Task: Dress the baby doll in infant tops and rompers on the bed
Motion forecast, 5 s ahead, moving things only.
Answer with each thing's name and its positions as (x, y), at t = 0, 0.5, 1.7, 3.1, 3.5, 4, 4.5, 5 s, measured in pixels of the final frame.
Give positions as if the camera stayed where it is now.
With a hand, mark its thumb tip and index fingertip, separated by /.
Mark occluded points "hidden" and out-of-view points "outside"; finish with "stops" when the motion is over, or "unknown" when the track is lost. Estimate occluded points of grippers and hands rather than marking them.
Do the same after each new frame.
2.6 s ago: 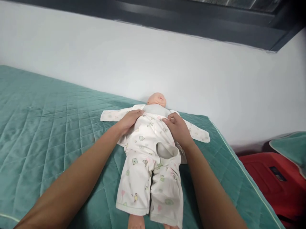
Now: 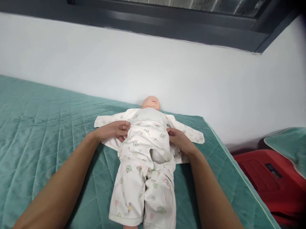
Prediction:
white printed baby pants: (146, 168) (146, 168) (149, 164) (148, 160) (147, 162) (146, 164) (145, 163) (146, 158)
left hand: (130, 134)/(132, 130) (129, 132)/(129, 129) (134, 132)/(139, 126) (137, 132)/(141, 123) (130, 127)/(132, 123) (136, 121)/(138, 120) (140, 119)/(138, 121) (141, 111)/(140, 115)
right hand: (164, 137)/(165, 136) (166, 137)/(165, 136) (160, 132)/(158, 126) (161, 130)/(159, 128) (166, 128)/(165, 127) (158, 124)/(159, 124) (157, 120)/(161, 126) (162, 113)/(164, 117)

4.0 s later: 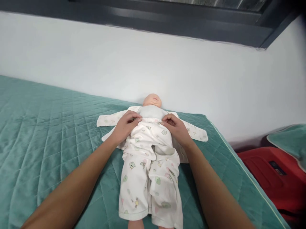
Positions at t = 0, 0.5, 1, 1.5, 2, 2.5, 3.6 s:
white printed baby pants: (151, 162) (150, 161) (151, 157) stops
left hand: (140, 119)/(142, 118) (143, 117)/(142, 119) (144, 109)/(144, 113) (140, 111)/(138, 115) (138, 115)/(137, 117) (134, 126)/(137, 122) (137, 125)/(137, 127)
right hand: (162, 122)/(163, 122) (161, 118)/(164, 124) (165, 111)/(167, 115) (168, 122)/(168, 124) (168, 129)/(167, 125) (168, 132)/(165, 128) (168, 129)/(164, 130)

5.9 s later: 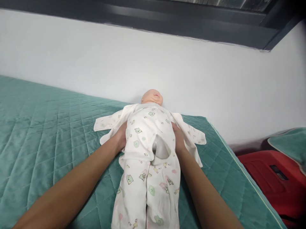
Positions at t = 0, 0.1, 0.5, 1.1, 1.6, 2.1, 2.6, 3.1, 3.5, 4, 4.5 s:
white printed baby pants: (149, 162) (149, 162) (149, 161) (147, 160) (147, 154) (146, 157) (146, 157) (148, 156) (147, 159) (145, 157) (145, 165)
right hand: (166, 123)/(162, 126) (165, 123)/(163, 127) (165, 125)/(163, 127) (173, 123)/(173, 119) (157, 112)/(159, 114) (159, 115)/(161, 121) (159, 114)/(160, 118) (159, 111)/(160, 114) (161, 114)/(155, 112) (169, 136)/(166, 125) (173, 219)/(173, 198)

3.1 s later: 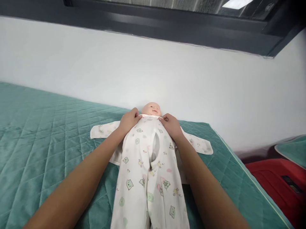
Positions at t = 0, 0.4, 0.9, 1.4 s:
white printed baby pants: (150, 169) (149, 174) (147, 171) (149, 189)
left hand: (141, 116)/(138, 117) (141, 119)/(147, 118) (128, 134)/(133, 125) outside
right hand: (160, 118)/(161, 121) (163, 122)/(156, 119) (173, 148)/(169, 134) outside/(182, 228)

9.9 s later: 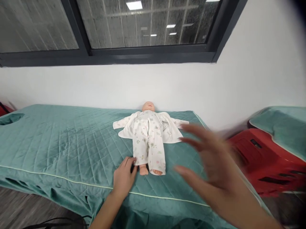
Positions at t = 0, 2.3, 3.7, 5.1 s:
left hand: (135, 164)/(137, 161) (140, 141)/(141, 141) (125, 131)/(123, 130) (124, 129)/(123, 127)
right hand: (168, 164)/(165, 141) (161, 141)/(156, 138) (182, 129)/(181, 128) (153, 135)/(148, 135)

